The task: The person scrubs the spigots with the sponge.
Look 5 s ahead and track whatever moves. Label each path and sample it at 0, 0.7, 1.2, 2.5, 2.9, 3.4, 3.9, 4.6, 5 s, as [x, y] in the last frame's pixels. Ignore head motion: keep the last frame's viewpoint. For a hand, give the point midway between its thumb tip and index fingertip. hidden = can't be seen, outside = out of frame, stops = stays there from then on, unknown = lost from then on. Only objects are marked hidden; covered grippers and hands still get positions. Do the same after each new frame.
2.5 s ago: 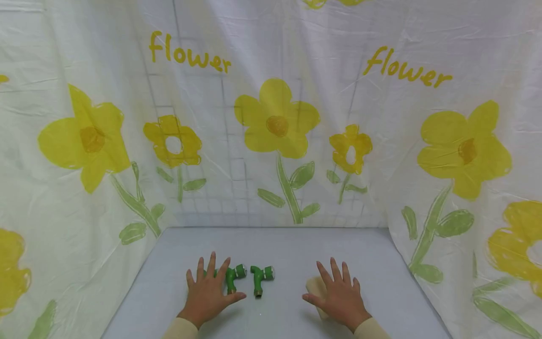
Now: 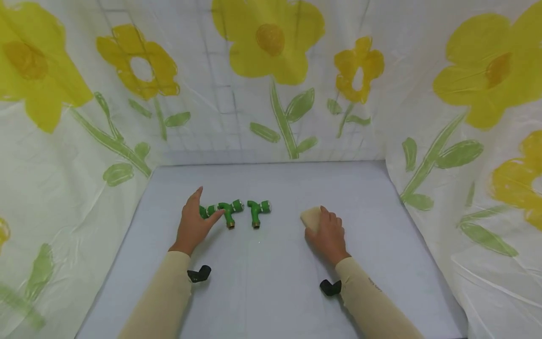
beige sponge: [311, 218] [311, 218] [311, 217] [269, 209] [274, 204] [279, 198] [278, 199] [273, 207] [271, 206]
green spigot: [206, 212] [210, 212] [208, 205] [258, 201] [260, 209] [265, 208] [266, 210] [258, 209] [257, 211]
left hand: [209, 199] [213, 209] [205, 195] [254, 198] stops
right hand: [312, 218] [313, 218] [312, 217] [268, 211] [272, 206] [276, 202] [275, 204] [270, 211] [269, 211]

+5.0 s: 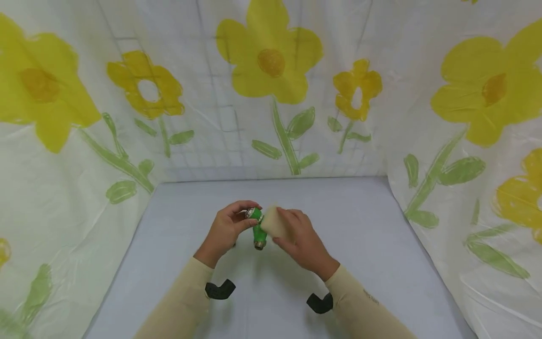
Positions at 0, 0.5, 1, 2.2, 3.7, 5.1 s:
beige sponge: [273, 222] [265, 232] [267, 231] [263, 235] [264, 232] [268, 224]
green spigot: [258, 227] [257, 212] [253, 211] stops
left hand: [255, 214] [251, 211] [246, 206] [243, 205] [245, 207] [244, 209]
right hand: [270, 227] [264, 231] [264, 231] [261, 233] [262, 232] [265, 225]

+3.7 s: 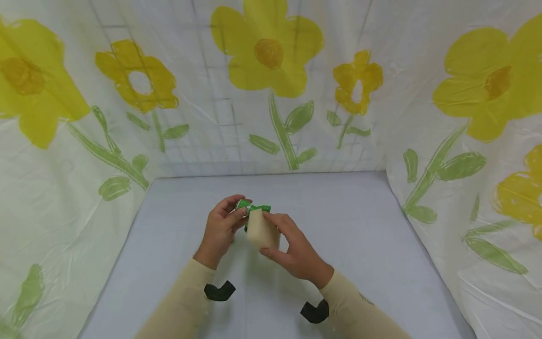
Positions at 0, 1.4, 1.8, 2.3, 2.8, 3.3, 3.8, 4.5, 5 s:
beige sponge: [262, 230] [266, 222] [268, 223] [276, 214] [278, 214] [273, 213] [274, 209] [277, 216] [277, 213]
green spigot: [252, 208] [249, 211] [250, 212] [256, 214] [257, 215] [253, 211] [259, 208] [260, 206] [264, 206]
left hand: [242, 204] [242, 206] [243, 205] [244, 206] [246, 208] [245, 210] [252, 215] [249, 214] [253, 217]
right hand: [260, 230] [263, 223] [266, 222] [270, 216] [272, 215] [268, 216] [272, 212] [276, 215] [277, 214]

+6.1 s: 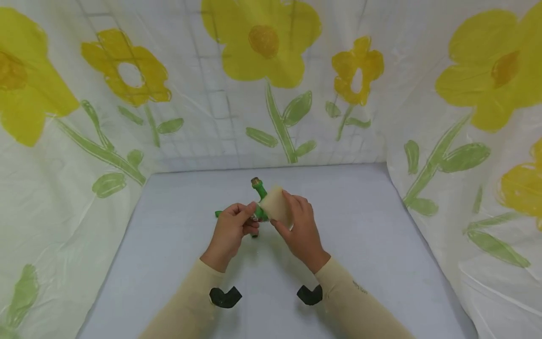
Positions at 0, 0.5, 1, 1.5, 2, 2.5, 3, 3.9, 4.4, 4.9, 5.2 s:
beige sponge: [274, 205] [275, 205] [278, 203] [278, 203] [271, 209] [278, 204] [277, 203] [270, 221] [272, 218] [271, 220] [276, 219]
green spigot: [261, 200] [264, 201] [267, 208] [260, 217] [257, 222] [259, 217] [257, 214] [258, 207] stops
left hand: [251, 210] [256, 214] [257, 218] [258, 221] [258, 224] [258, 220] [258, 217] [250, 214] [252, 216] stops
right hand: [275, 207] [274, 208] [279, 208] [278, 207] [276, 210] [276, 208] [279, 206] [274, 225] [277, 221] stops

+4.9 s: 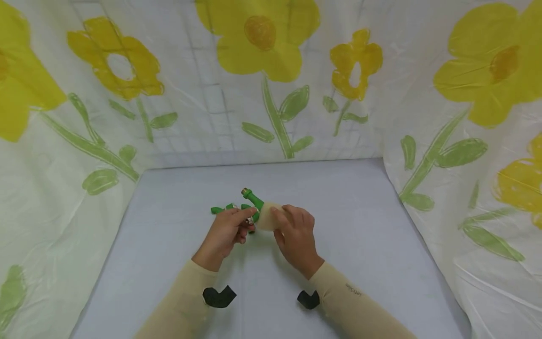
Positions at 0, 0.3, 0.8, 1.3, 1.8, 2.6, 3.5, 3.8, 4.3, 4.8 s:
green spigot: [256, 204] [255, 206] [250, 209] [245, 211] [254, 217] [255, 211] stops
right hand: [274, 218] [276, 219] [265, 226] [261, 227] [273, 217] [273, 214] [273, 216] stops

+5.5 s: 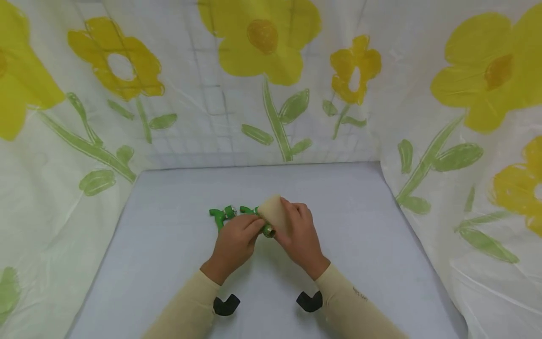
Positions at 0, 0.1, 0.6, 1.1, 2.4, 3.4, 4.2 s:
beige sponge: [273, 212] [273, 211] [275, 219] [276, 227] [271, 234] [275, 214] [261, 223]
green spigot: [265, 228] [266, 228] [258, 221] [258, 225] [250, 210] [251, 217] [242, 211]
left hand: [257, 224] [259, 225] [252, 221] [254, 218] [248, 209] [247, 216] [244, 214]
right hand: [273, 215] [274, 214] [272, 221] [271, 223] [269, 223] [270, 217] [263, 223]

